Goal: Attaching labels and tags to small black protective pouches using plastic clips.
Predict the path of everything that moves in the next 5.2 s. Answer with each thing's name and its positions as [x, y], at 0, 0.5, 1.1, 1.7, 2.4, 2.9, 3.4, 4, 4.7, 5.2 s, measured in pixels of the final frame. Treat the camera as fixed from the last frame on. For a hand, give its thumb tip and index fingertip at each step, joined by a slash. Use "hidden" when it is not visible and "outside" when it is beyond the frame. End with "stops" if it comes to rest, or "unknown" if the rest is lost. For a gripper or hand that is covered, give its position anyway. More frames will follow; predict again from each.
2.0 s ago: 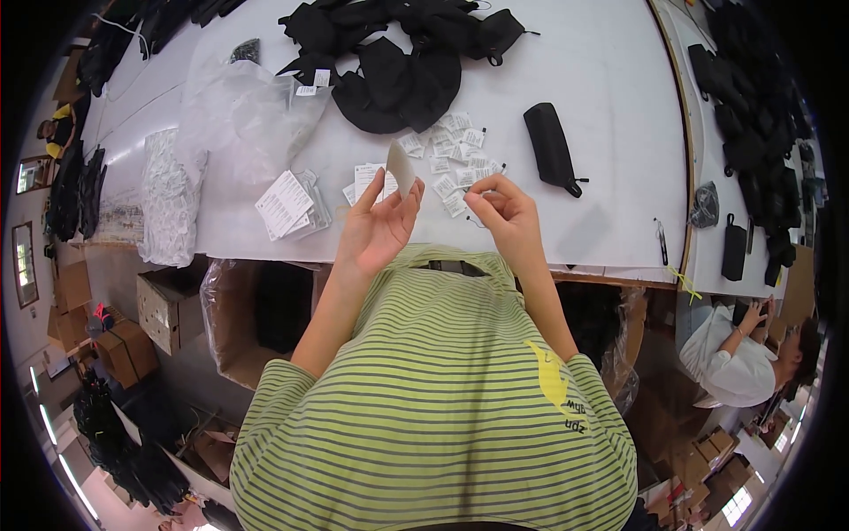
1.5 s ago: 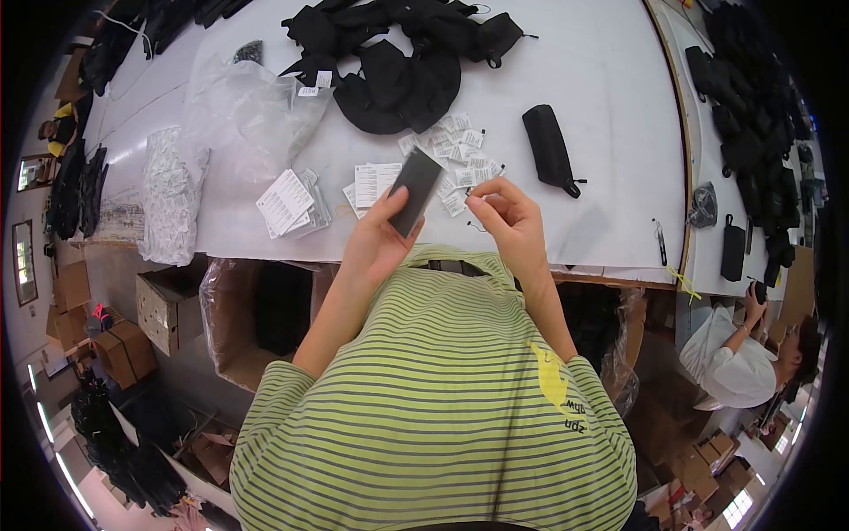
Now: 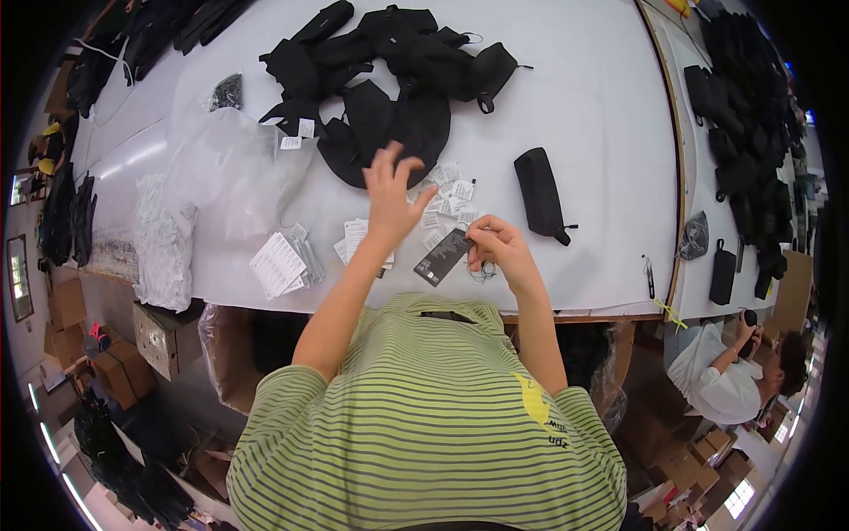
black zip pouch: [369, 114] [375, 125] [413, 187] [435, 220] [434, 254] [436, 253] [431, 272] [456, 273] [476, 314] [476, 340]
black zip pouch: hidden [351, 112] [391, 239] stops
black zip pouch: [345, 158] [372, 170] [355, 158] stops
black and white hang tag: [443, 256] [462, 258] [483, 290] [462, 278] [461, 309] [465, 289] [462, 307] [501, 326] [540, 345] [540, 386]
black string with plastic clip: [468, 235] [490, 241] [508, 275] [447, 255] [445, 276] [453, 277] [460, 290] hidden hidden hidden
left hand: [429, 189]/[420, 169] [356, 150]/[360, 135] [416, 232]/[434, 212] [434, 258]/[433, 253] [434, 279]/[436, 274] [447, 286]/[448, 281] [455, 303]/[444, 289] [497, 358]/[495, 350] [447, 314]/[448, 300] [437, 343]/[446, 334]
right hand: [472, 231]/[470, 237] [496, 242]/[492, 249] [511, 275]/[508, 278] [454, 264]/[456, 259] [473, 271]/[472, 271] [462, 272]/[462, 281] [463, 291]/[471, 296] [437, 273]/[450, 251] [477, 298]/[477, 291] [469, 323]/[468, 316]

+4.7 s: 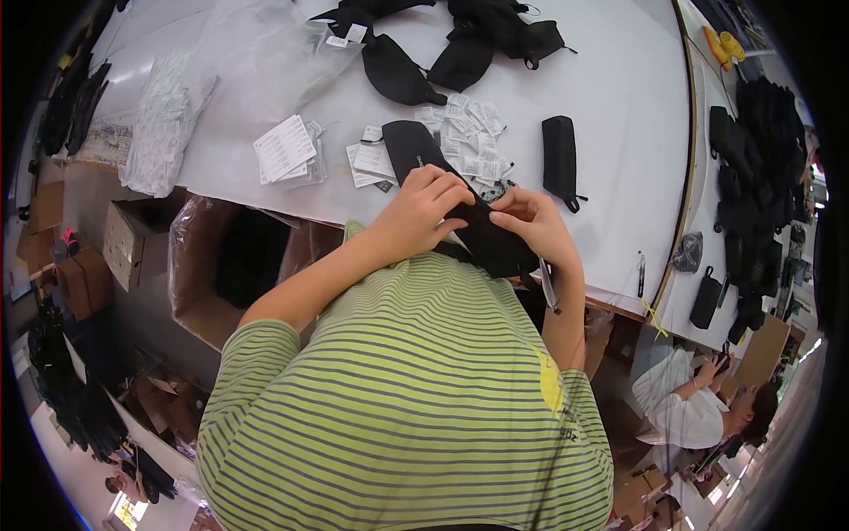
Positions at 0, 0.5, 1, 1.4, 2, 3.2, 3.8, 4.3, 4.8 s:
black zip pouch: [488, 236] [491, 253] [477, 261] [453, 229] [459, 223] [469, 214] [471, 213] [469, 208] [474, 230]
black and white hang tag: [548, 284] [553, 316] [529, 330] [513, 282] [604, 212] [587, 179] [568, 184] [576, 179] hidden
black string with plastic clip: hidden hidden hidden hidden [552, 226] [547, 212] [548, 217] [543, 211] hidden
left hand: [460, 226]/[467, 208] [445, 250]/[462, 236] [432, 254]/[450, 244] [420, 234]/[436, 207] [433, 234]/[442, 212] [445, 232]/[442, 215] [446, 224]/[449, 208] [445, 219]/[448, 204] [459, 223]/[468, 207]
right hand: [493, 219]/[493, 213] [490, 227]/[490, 222] [482, 241]/[484, 231] [508, 322]/[504, 252] [612, 209]/[602, 210] [609, 178]/[585, 178] [579, 171]/[559, 179] [590, 173]/[569, 185] [481, 207]/[497, 214]

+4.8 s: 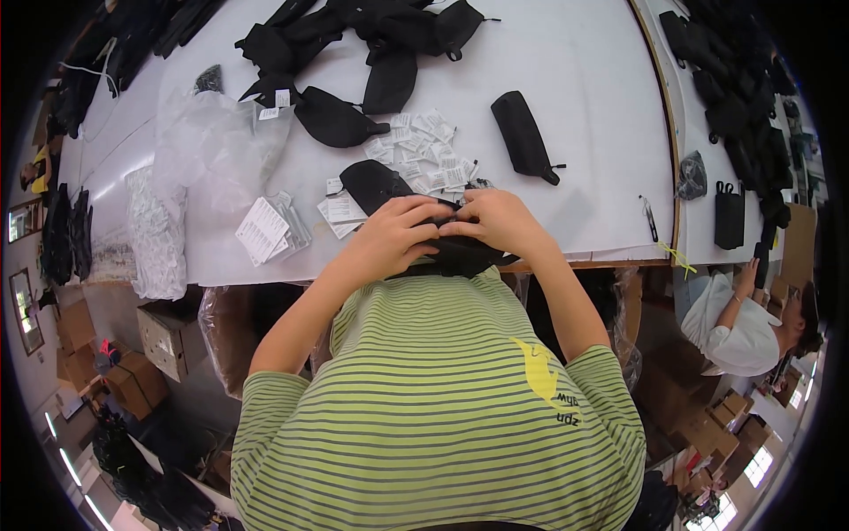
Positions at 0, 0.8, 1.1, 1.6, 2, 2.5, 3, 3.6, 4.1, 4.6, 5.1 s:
black zip pouch: [448, 250] [458, 205] [433, 184] [383, 169] [418, 200] [372, 187] [362, 194] [348, 187] [367, 179] [381, 170] [406, 195]
small white sachet: [402, 137] [417, 123] hidden hidden hidden hidden hidden hidden hidden hidden hidden
left hand: [431, 249]/[432, 232] [414, 132]/[414, 127] [411, 181]/[397, 152] [355, 171]/[359, 150] [410, 203]/[410, 177] [347, 174]/[367, 172] [332, 185]/[355, 177] [315, 183]/[337, 169] [338, 169]/[350, 154] [338, 169]/[349, 151] [357, 188]/[333, 163]
right hand: [447, 225]/[469, 223] [489, 236]/[488, 228] [474, 215]/[475, 205] [484, 191]/[464, 181] [451, 150]/[450, 130] [404, 278]/[413, 271] [414, 297]/[413, 289] [409, 285]/[407, 272] [415, 272]/[414, 267] [415, 252]/[416, 213] [437, 228]/[436, 189]

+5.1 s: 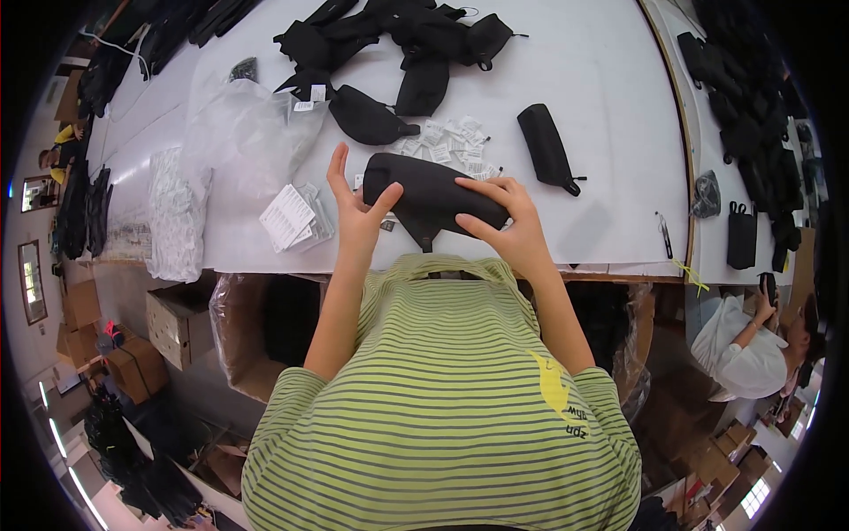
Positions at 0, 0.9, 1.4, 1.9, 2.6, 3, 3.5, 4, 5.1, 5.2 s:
black zip pouch: [432, 194] [537, 145] stops
black and white hang tag: hidden [373, 190] [373, 190] [370, 197] [350, 193] [381, 204] [413, 237] [413, 241] [425, 275] [419, 272]
black string with plastic clip: hidden hidden hidden [490, 201] [534, 203] [520, 225] [472, 228] [476, 219] [443, 235] [439, 227]
left hand: [389, 176]/[367, 151] [489, 175]/[525, 206] [380, 195]/[358, 192] [365, 201]/[344, 191] [341, 199]/[327, 191] [398, 208]/[388, 189] [412, 225]/[394, 205] [426, 237]/[426, 210] [433, 229]/[431, 231] [432, 218]/[431, 220]
right hand: [465, 220]/[466, 183] [512, 189]/[512, 183] [480, 210]/[485, 206] [488, 201]/[494, 200] [551, 195]/[545, 196] [525, 194]/[527, 193] [457, 233]/[465, 220] [463, 223]/[470, 209] [447, 236]/[449, 235] [448, 230]/[449, 234]

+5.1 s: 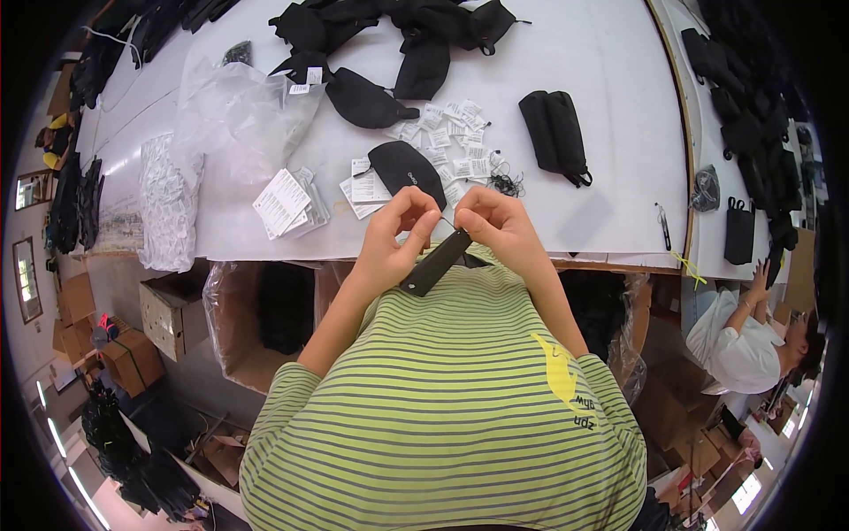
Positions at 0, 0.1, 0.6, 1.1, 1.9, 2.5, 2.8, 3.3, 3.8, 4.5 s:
black zip pouch: [405, 169] [405, 169] [415, 181] [423, 187] [422, 199] [430, 198] [428, 197] [429, 194] [421, 190] [446, 213]
black and white hang tag: [436, 263] [431, 261] [497, 221] [454, 243] [457, 247] [468, 243] [459, 230] [465, 250] hidden hidden
black string with plastic clip: [446, 220] [441, 212] [505, 206] [446, 228] [440, 215] [451, 226] [452, 224] [444, 224] hidden hidden
left hand: [436, 214]/[433, 216] [434, 203]/[434, 205] [419, 238]/[435, 212] [436, 232]/[434, 222] [413, 218]/[411, 218] [445, 227]/[442, 229] [446, 229]/[442, 230] [446, 224]/[438, 221] [475, 256]/[468, 244] [437, 227]/[439, 214]
right hand: [450, 222]/[452, 220] [451, 216]/[451, 220] [498, 214]/[501, 216] [452, 233]/[455, 228] [456, 227]/[458, 220] [465, 218]/[463, 220] [458, 222]/[456, 223] [452, 219]/[454, 222] [431, 217]/[445, 207] [462, 219]/[472, 213]

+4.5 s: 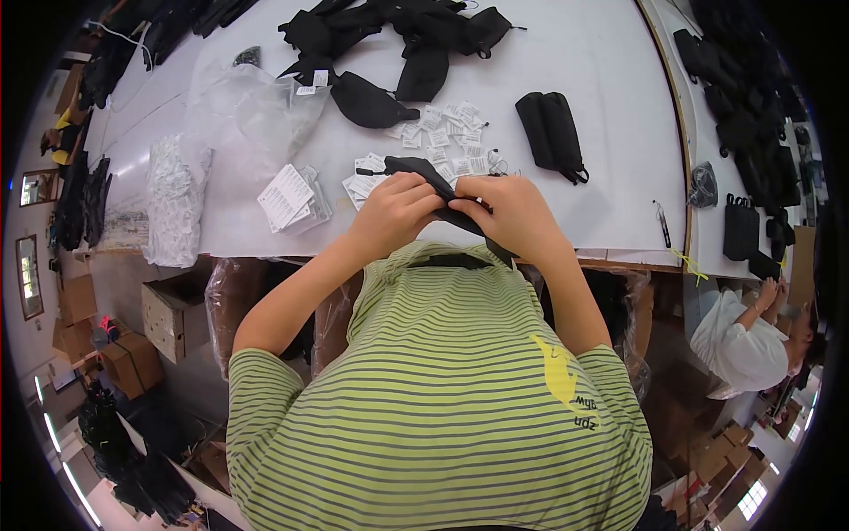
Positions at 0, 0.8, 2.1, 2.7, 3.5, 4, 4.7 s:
black zip pouch: [443, 196] [440, 214] [452, 225] [470, 219] [480, 225] [479, 222] [467, 225]
black and white hang tag: hidden [494, 239] [542, 178] [528, 180] [558, 161] [554, 165] hidden
black string with plastic clip: hidden hidden [511, 203] [481, 175] hidden hidden hidden
left hand: [436, 216]/[436, 202] [419, 235]/[407, 218] [430, 244]/[416, 228] [455, 229]/[443, 213] [463, 239]/[455, 220] [462, 239]/[456, 218] [458, 227]/[458, 211]
right hand: [458, 204]/[468, 199] [505, 212]/[486, 192] [549, 158]/[525, 167] [550, 162]/[521, 166] [573, 147]/[559, 164] [563, 151]/[545, 156] [472, 215]/[483, 216]

